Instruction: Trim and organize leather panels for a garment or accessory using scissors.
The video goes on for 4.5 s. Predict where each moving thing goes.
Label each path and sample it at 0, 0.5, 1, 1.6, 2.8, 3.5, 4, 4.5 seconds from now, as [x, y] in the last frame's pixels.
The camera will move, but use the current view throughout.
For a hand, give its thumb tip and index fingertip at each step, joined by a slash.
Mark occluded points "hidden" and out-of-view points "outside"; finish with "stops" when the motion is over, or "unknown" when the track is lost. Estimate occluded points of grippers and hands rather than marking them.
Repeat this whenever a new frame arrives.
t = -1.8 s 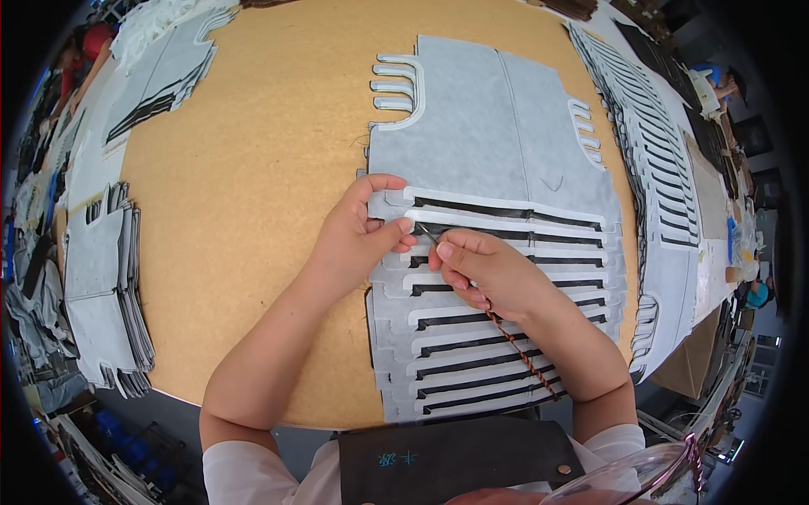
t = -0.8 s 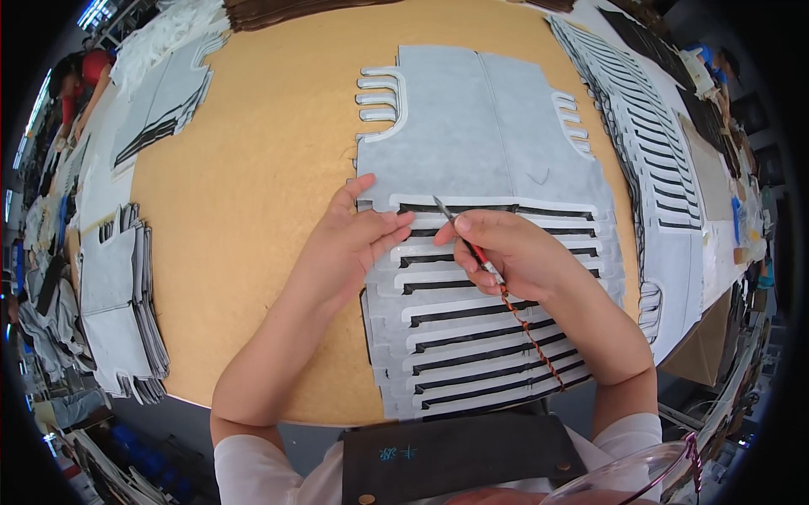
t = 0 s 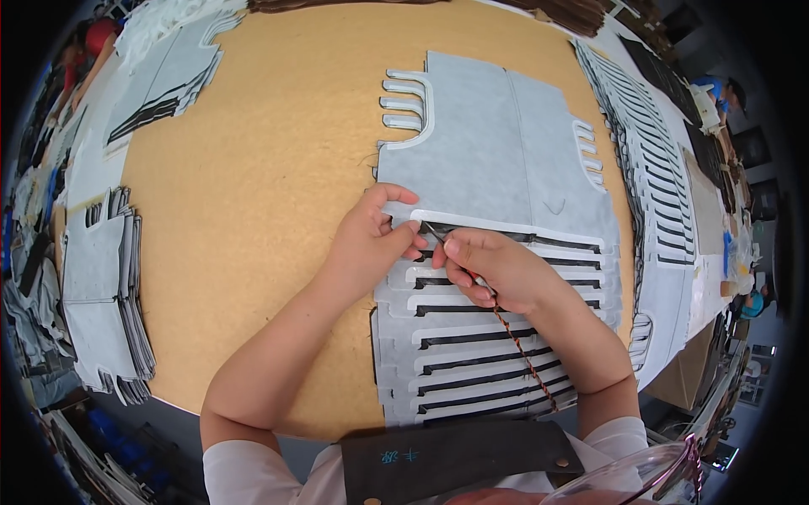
red-handled thread snips: [454, 251] [451, 250] [468, 270] [488, 295] [640, 319] [641, 317] [641, 321] [634, 327]
fanned stack of grey leather panels: [508, 232] [506, 231] [505, 233] [506, 249] [415, 231] [456, 219] [461, 215] [465, 267]
left hand: [415, 224]/[413, 202] [415, 223]/[414, 203] [414, 225]/[414, 205] [418, 225]/[416, 195] [399, 359]/[414, 311] [529, 222]/[507, 179] [453, 189]/[445, 143] [447, 267]/[417, 204]

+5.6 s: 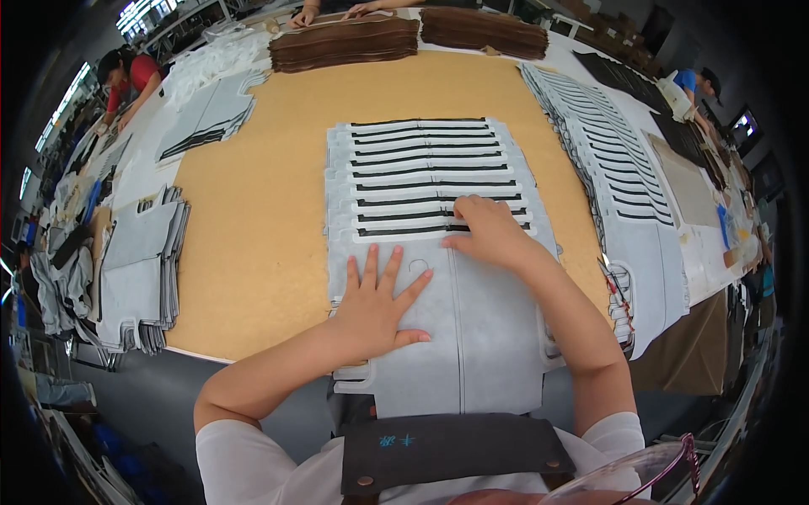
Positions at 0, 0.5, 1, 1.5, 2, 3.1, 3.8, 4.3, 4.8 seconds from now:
left hand: [426, 335]/[426, 275] [418, 314]/[394, 259] [361, 285]/[361, 249] [357, 288]/[360, 250] [360, 254]/[368, 220] [392, 269]/[374, 239] [389, 273]/[368, 238] [393, 268]/[378, 233] [410, 271]/[399, 232]
right hand: [451, 241]/[461, 219] [416, 247]/[424, 235] [378, 243]/[370, 237] [385, 254]/[370, 247] [411, 239]/[399, 234] [427, 245]/[412, 240] [419, 252]/[396, 244] [436, 244]/[420, 235] [448, 248]/[434, 237]

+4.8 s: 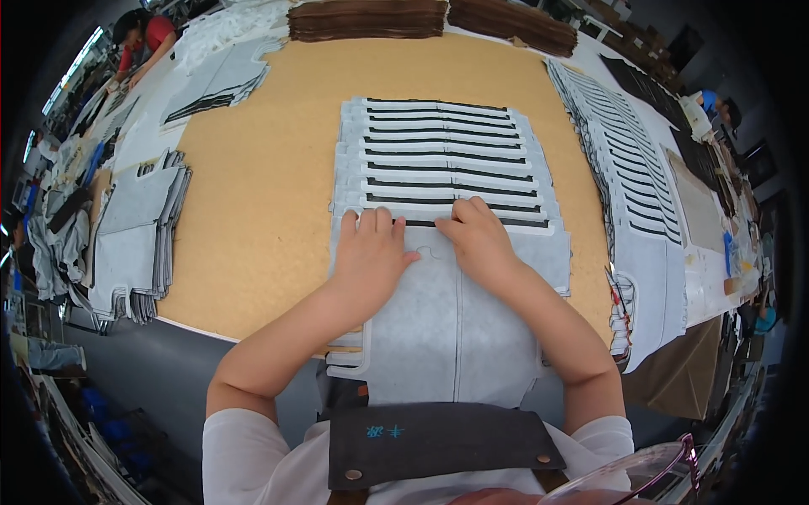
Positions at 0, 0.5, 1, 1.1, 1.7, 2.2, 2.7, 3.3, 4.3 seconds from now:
left hand: [416, 257]/[408, 215] [446, 250]/[449, 219] [450, 246]/[457, 227] [455, 243]/[461, 226] [466, 239]/[472, 222] [471, 244]/[475, 229] [498, 252]/[510, 227] [461, 260]/[473, 221] [389, 266]/[375, 218]
right hand: [458, 237]/[444, 225] [467, 240]/[456, 230] [484, 238]/[472, 223] [487, 242]/[473, 229] [496, 229]/[489, 225] [524, 248]/[512, 237] [532, 254]/[523, 242] [543, 260]/[541, 242] [455, 220]/[476, 203]

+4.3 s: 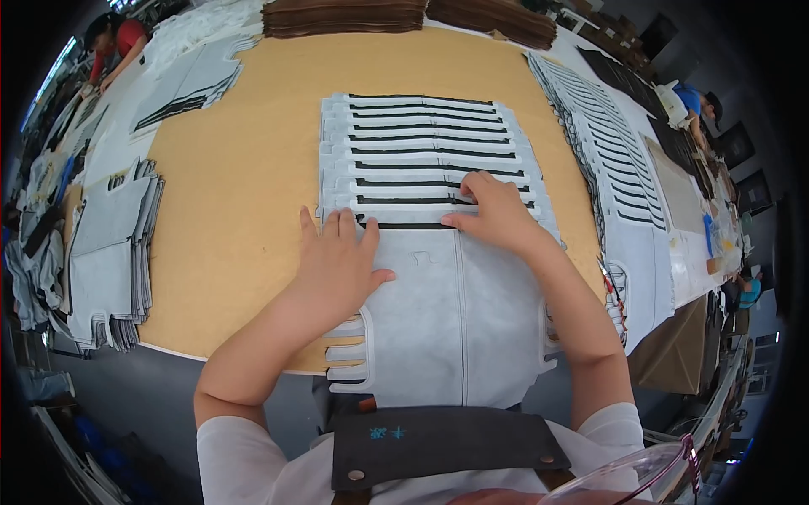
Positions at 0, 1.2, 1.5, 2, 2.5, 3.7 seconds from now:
left hand: [385, 270]/[367, 220] [334, 219]/[356, 203] [336, 218]/[355, 204] [343, 210]/[356, 197] [349, 200]/[361, 193] [352, 207]/[350, 203]
right hand: [449, 219]/[470, 201] [400, 216]/[385, 208] [393, 214]/[372, 206] [397, 209]/[385, 204] [419, 211]/[408, 206] [415, 215]/[404, 207]

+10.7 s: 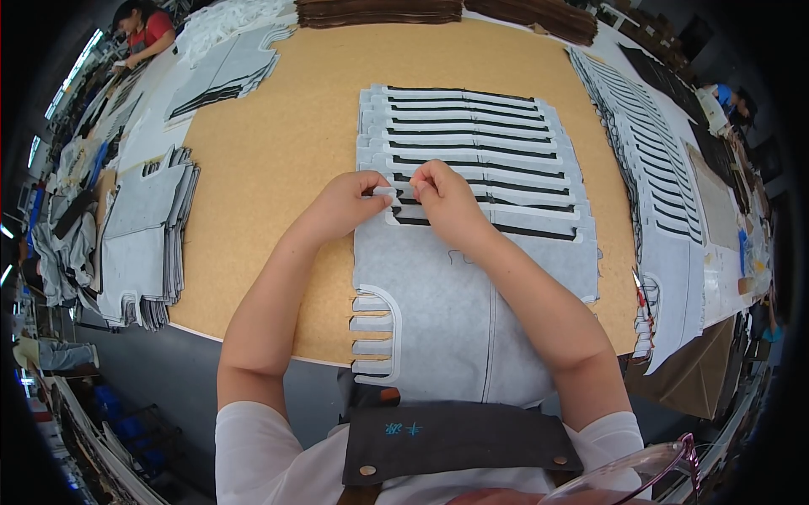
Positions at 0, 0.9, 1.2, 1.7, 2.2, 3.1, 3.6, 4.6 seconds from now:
left hand: [387, 201]/[384, 202] [388, 202]/[385, 202] [387, 201]/[383, 202] [379, 199]/[388, 185] [409, 215]/[417, 191] [456, 246]/[428, 197] [489, 245]/[476, 204] [494, 225]/[499, 204]
right hand: [416, 188]/[417, 186] [404, 186]/[406, 189] [409, 181]/[410, 187] [454, 202]/[456, 194] [457, 205]/[451, 204] [489, 226]/[480, 220] [493, 224]/[485, 214] [523, 223]/[512, 215]

